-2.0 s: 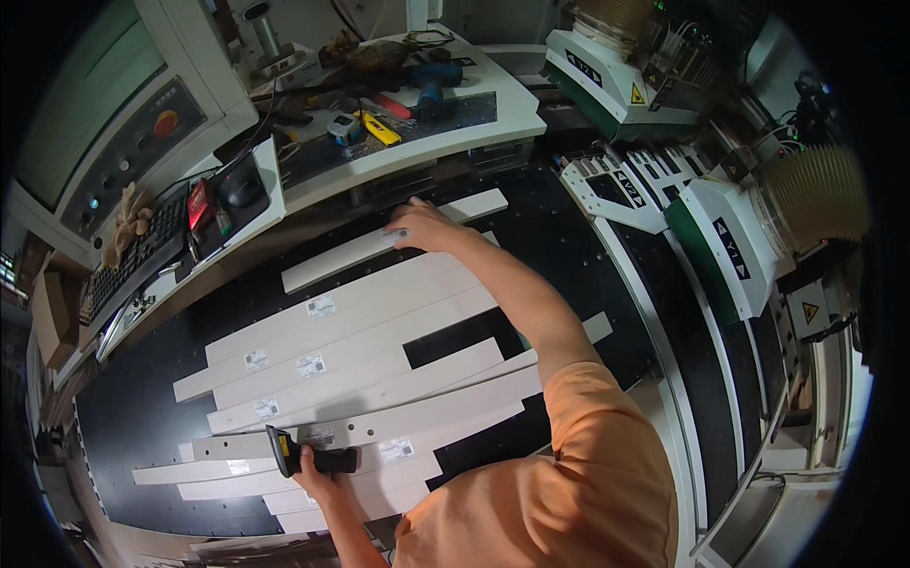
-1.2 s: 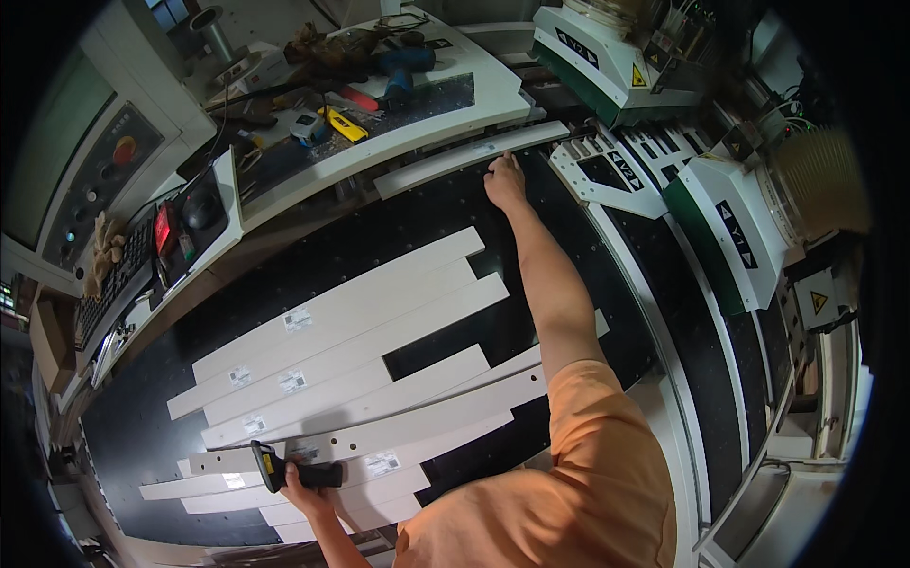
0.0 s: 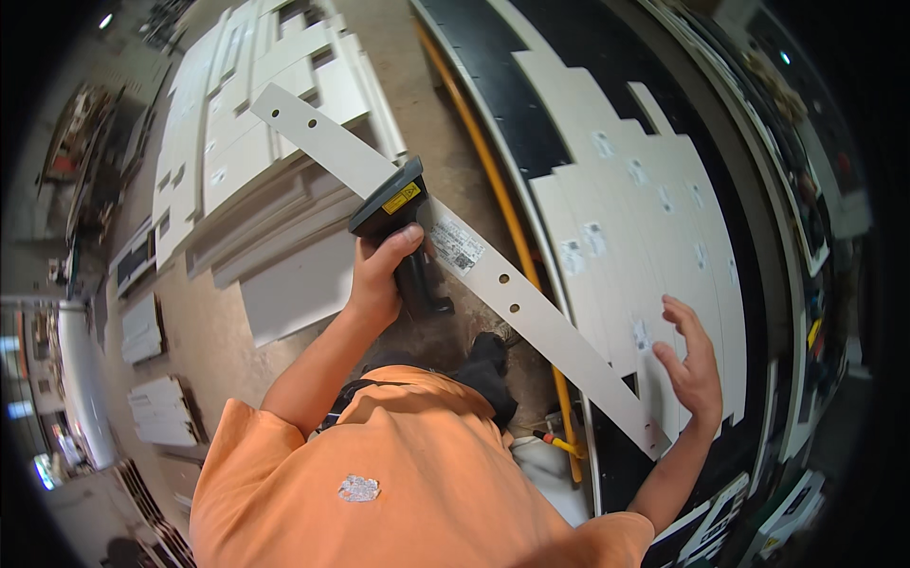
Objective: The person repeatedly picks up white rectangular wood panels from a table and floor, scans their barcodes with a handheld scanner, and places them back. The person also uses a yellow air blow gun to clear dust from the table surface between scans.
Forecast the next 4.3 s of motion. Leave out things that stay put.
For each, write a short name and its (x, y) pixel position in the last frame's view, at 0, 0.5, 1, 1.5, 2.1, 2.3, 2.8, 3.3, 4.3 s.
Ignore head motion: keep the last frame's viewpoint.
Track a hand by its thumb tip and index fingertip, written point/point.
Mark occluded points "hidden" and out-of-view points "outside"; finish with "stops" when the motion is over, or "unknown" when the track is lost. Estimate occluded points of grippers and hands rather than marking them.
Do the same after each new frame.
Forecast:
black handheld barcode scanner: (400, 220) (164, 415) (163, 466) (184, 496) (146, 433) (159, 442) (151, 436) (143, 430) (123, 390)
long white wood panel with drilled holes: (476, 266) (217, 382) (203, 437) (193, 464) (159, 392) (152, 380) (140, 394) (155, 393) hidden
left hand: (411, 234)/(418, 223) (166, 415)/(168, 406) (161, 461)/(165, 458) (180, 495)/(185, 490) (143, 431)/(148, 430) (157, 439)/(161, 438) (148, 432)/(153, 432) (140, 426)/(144, 426) (123, 388)/(127, 391)
right hand: (660, 353)/(671, 309) (306, 383)/(281, 352) (251, 353)/(241, 341) (175, 376)/(170, 373) (156, 386)/(155, 374) (152, 376)/(151, 366) (145, 392)/(144, 385) (167, 399)/(168, 395) (207, 387)/(213, 389)

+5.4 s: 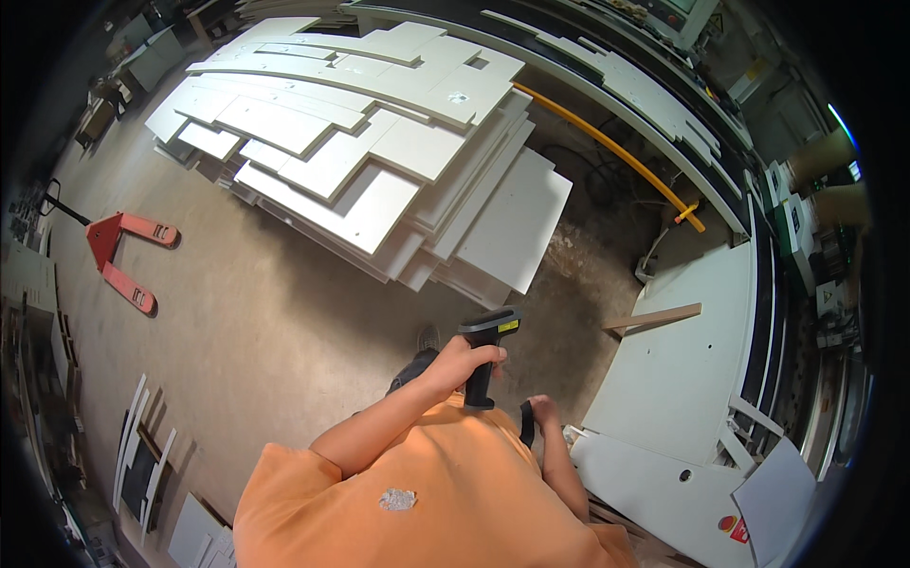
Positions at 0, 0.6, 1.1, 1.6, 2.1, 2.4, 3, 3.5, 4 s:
black handheld barcode scanner: (486, 341) (454, 219) (478, 204) (500, 217) (543, 216) (567, 203) (615, 169) (604, 141) (592, 97)
long narrow white wood panel: (334, 82) (334, 82) (316, 117) (448, 133) (539, 204) (562, 198) (590, 186) (603, 177) (609, 139)
left hand: (501, 352)/(499, 355) (472, 223)/(469, 220) (500, 200)/(487, 203) (525, 219)/(506, 214) (556, 234)/(550, 231) (576, 226)/(566, 221) (627, 189)/(620, 186) (615, 149)/(606, 147) (600, 96)/(595, 101)
right hand: (526, 399)/(527, 403) (500, 175)/(504, 164) (435, 136)/(435, 106) (633, 200)/(622, 178) (622, 228)/(626, 204) (652, 234)/(656, 208) (674, 221)/(677, 196) (672, 205)/(674, 184) (675, 181)/(683, 167)

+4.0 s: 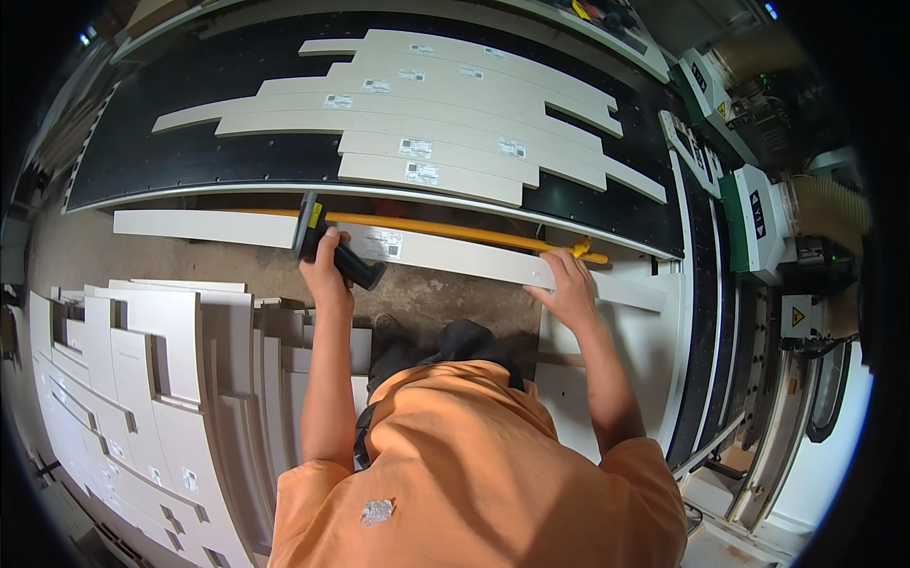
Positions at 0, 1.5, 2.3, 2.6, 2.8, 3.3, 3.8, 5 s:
black handheld barcode scanner: (320, 240) (315, 171) (279, 238) (275, 257) (294, 232) (316, 173) (436, 47) (474, 46)
long narrow white wood panel: (398, 247) (434, 201) (394, 180) (398, 174) (410, 185) stops
yellow air blow gun: (579, 250) (579, 250) (579, 250) (579, 250) (579, 250) (579, 250) (623, 278) (633, 199)
left hand: (331, 231)/(334, 232) (327, 165)/(328, 185) (293, 224)/(294, 233) (284, 244)/(288, 248) (305, 222)/(311, 227) (328, 168)/(328, 171) (449, 45)/(441, 57) (485, 42)/(471, 54)
right hand: (531, 288)/(543, 256) (527, 229)/(538, 197) (488, 173)/(487, 142) (449, 223)/(439, 200) (473, 265)/(466, 255) (560, 305)/(565, 302) (608, 294)/(603, 293) (605, 244)/(588, 254)

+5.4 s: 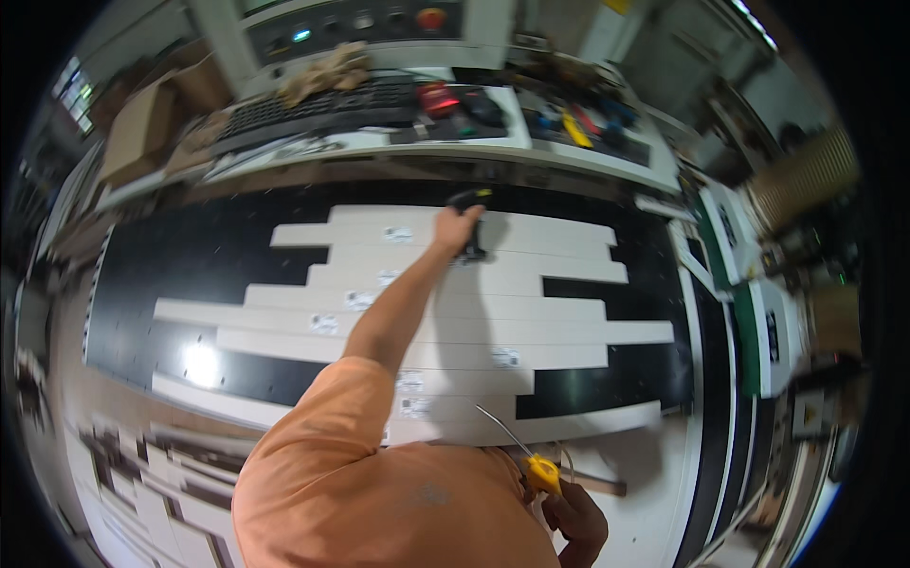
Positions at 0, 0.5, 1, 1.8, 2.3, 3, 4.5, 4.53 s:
black handheld barcode scanner: (468, 212) (462, 210) (454, 207) (449, 206) (444, 204) (452, 207) (487, 278) (479, 283)
short white wood panel: (661, 207) (661, 207) (661, 207) (661, 207) (661, 207) (661, 207) (504, 302) (494, 310)
yellow air blow gun: (542, 474) (587, 415) (646, 455) (621, 474) (660, 519) (633, 451) hidden hidden
left hand: (480, 208)/(471, 215) (473, 207)/(461, 213) (466, 206)/(454, 209) (462, 204)/(452, 216) (458, 196)/(453, 206) (462, 203)/(454, 212) (491, 274)/(487, 273) (484, 281)/(480, 283)
right hand: (549, 494)/(538, 486) (581, 444)/(562, 442) (630, 471)/(618, 464) (605, 489)/(596, 495) (651, 517)/(636, 508) (634, 447)/(622, 439) (542, 289)/(524, 273) (529, 303)/(513, 286)

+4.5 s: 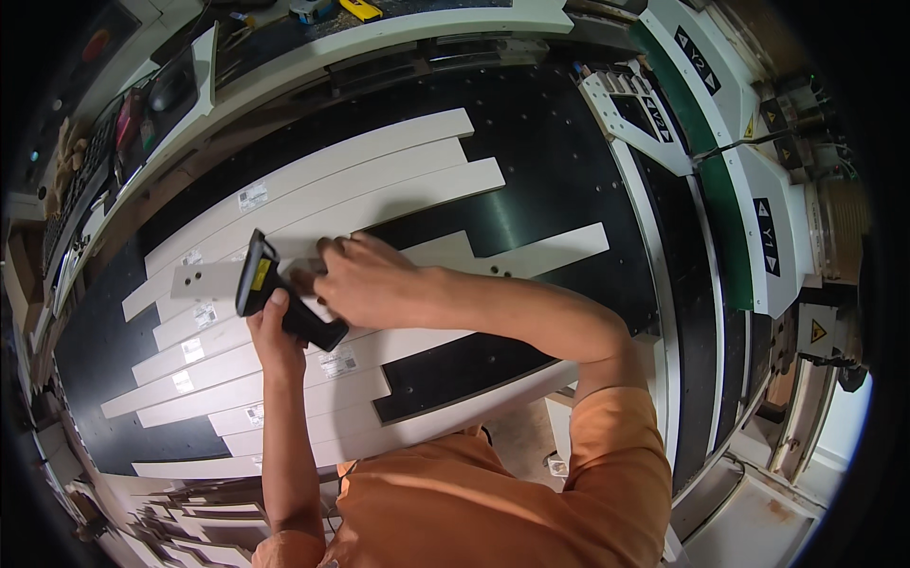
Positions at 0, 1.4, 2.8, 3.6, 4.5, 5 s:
black handheld barcode scanner: (272, 287) (233, 375) (243, 348) (241, 341) (242, 336) (238, 350)
short white wood panel: (341, 277) (303, 375) (323, 319) (320, 300) (324, 293) (307, 325)
medium white wood panel: (287, 179) (287, 179) (236, 259) (235, 281) (451, 282) (415, 119)
left hand: (268, 289)/(282, 278) (230, 375)/(244, 367) (250, 348)/(260, 342) (250, 344)/(259, 337) (249, 341)/(259, 332) (242, 348)/(252, 340)
right hand: (344, 283)/(319, 266) (482, 133)/(484, 114) (461, 227)/(450, 183) (492, 352)/(517, 307) (442, 274)/(440, 262) (400, 122)/(402, 130)

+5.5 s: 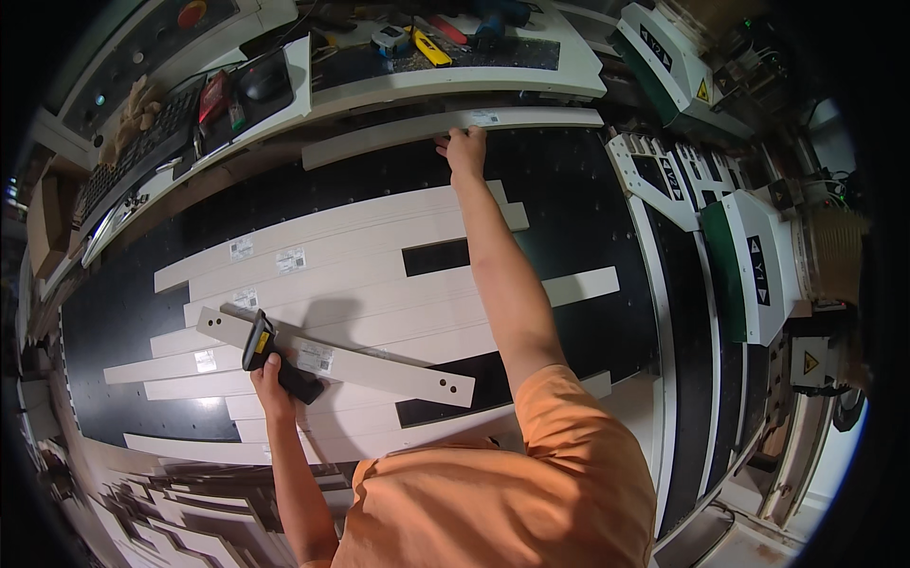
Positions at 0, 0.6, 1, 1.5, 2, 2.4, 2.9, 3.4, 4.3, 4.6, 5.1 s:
black handheld barcode scanner: (269, 352) (263, 350) (262, 353) (242, 517) outside outside outside outside outside outside outside
short white wood panel: (324, 361) (325, 359) (323, 364) (291, 490) outside outside outside outside outside outside outside
medium white wood panel: (449, 125) (495, 114) (493, 112) (484, 115) hidden hidden hidden hidden hidden hidden hidden
left hand: (271, 354)/(275, 348) (264, 351)/(275, 352) (266, 353)/(276, 355) (250, 520)/(234, 507) outside outside outside outside outside outside outside
right hand: (452, 128)/(462, 126) (501, 129)/(500, 124) (507, 130)/(504, 126) (452, 137)/(448, 126) outside outside outside outside outside outside outside

